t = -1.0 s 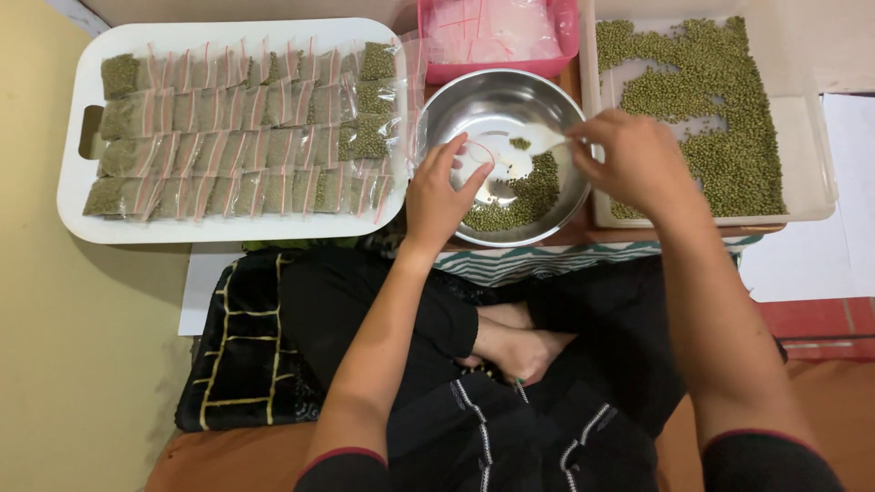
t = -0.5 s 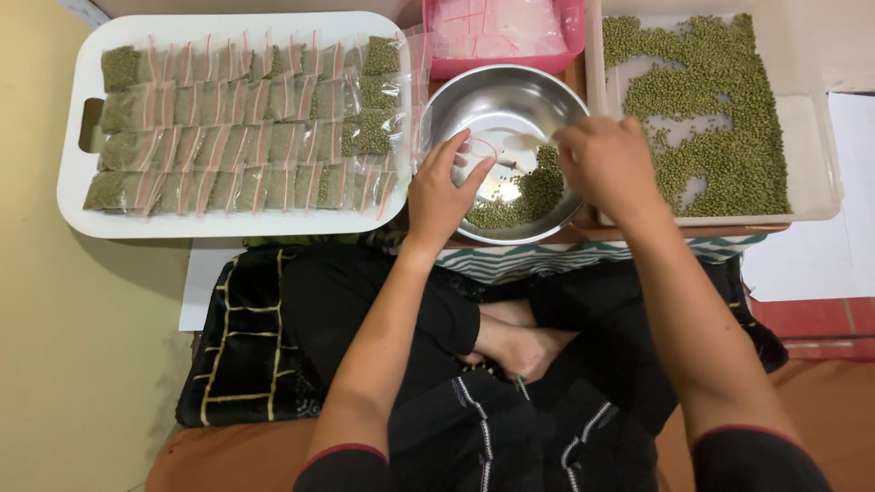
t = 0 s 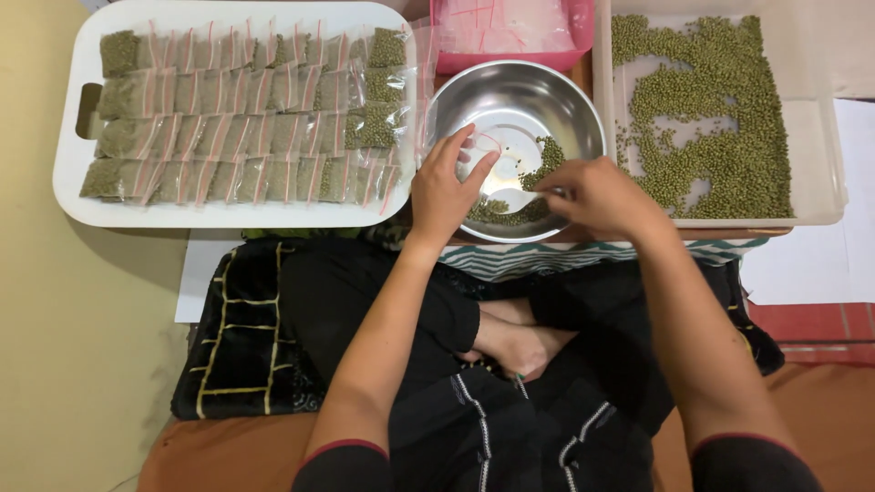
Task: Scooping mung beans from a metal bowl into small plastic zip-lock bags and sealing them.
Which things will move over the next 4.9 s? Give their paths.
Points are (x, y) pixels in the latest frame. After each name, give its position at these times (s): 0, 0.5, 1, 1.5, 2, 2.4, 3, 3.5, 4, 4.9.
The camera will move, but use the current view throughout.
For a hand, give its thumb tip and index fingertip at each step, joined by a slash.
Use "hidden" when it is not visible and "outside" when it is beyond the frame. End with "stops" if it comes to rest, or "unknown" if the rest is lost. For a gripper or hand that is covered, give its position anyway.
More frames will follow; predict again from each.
white plastic spoon: (528, 198) (517, 127) (506, 183) (548, 144) (540, 122) (513, 207) (544, 135) (551, 176) (540, 191) (523, 192)
left hand: (498, 157)/(472, 129) (500, 160)/(476, 129) (494, 149)/(466, 123) (501, 157)/(473, 128) (499, 162)/(476, 130) (501, 157)/(474, 129) (510, 171)/(486, 137) stops
right hand: (550, 202)/(540, 194) (559, 126)/(548, 115) (519, 179)/(514, 175) (588, 149)/(580, 139) (575, 124)/(571, 117) (537, 212)/(536, 206) (585, 142)/(581, 130) (575, 181)/(581, 174) (570, 194)/(569, 185) (558, 195)/(545, 189)

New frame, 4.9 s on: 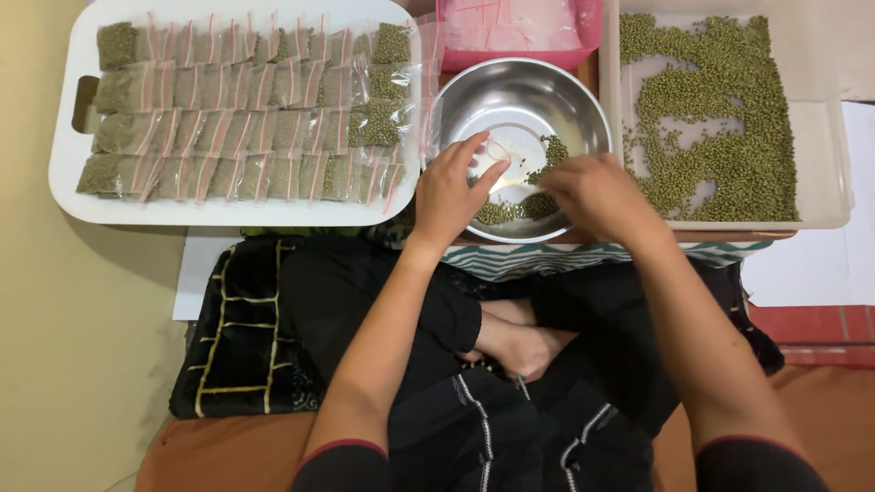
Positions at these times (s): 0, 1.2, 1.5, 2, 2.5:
white plastic spoon: (524, 191) (574, 151) (537, 204) (560, 160) (554, 135)
right hand: (559, 195)/(546, 189) (602, 146)/(605, 147) (562, 206)/(560, 198) (590, 159)/(595, 154) (588, 140)/(583, 131)

